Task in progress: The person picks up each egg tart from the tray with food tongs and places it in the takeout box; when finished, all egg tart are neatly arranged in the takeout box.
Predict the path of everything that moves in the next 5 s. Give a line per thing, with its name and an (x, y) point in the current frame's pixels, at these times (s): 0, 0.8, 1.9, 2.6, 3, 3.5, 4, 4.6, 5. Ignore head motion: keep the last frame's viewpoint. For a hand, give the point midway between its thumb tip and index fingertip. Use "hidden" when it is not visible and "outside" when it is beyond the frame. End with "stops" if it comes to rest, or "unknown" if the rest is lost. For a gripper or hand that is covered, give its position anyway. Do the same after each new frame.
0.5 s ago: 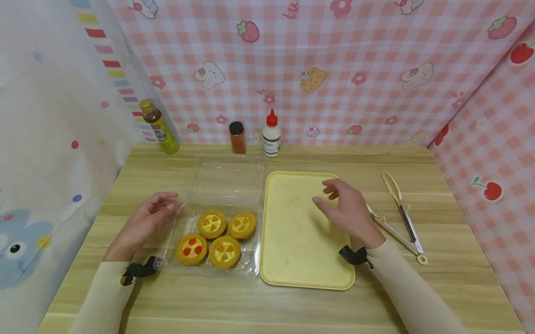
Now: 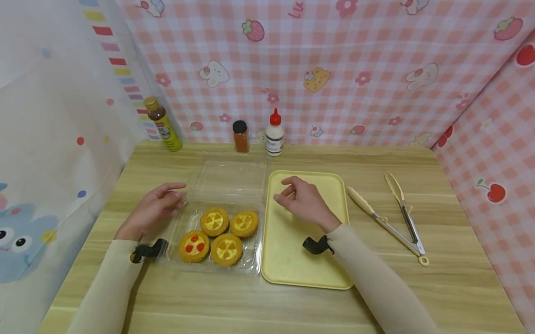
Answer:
clear plastic takeout box with egg tarts: (220, 221) (220, 219) (210, 227) (210, 231) (211, 233) (212, 233) (212, 229) (216, 220) (216, 220)
left hand: (185, 189) (187, 192) (184, 194) (176, 203) (171, 220) (167, 244) (167, 247) (169, 239) (170, 236)
right hand: (276, 189) (260, 193) (259, 198) (259, 208) (257, 227) (255, 249) (253, 256) (256, 245) (256, 243)

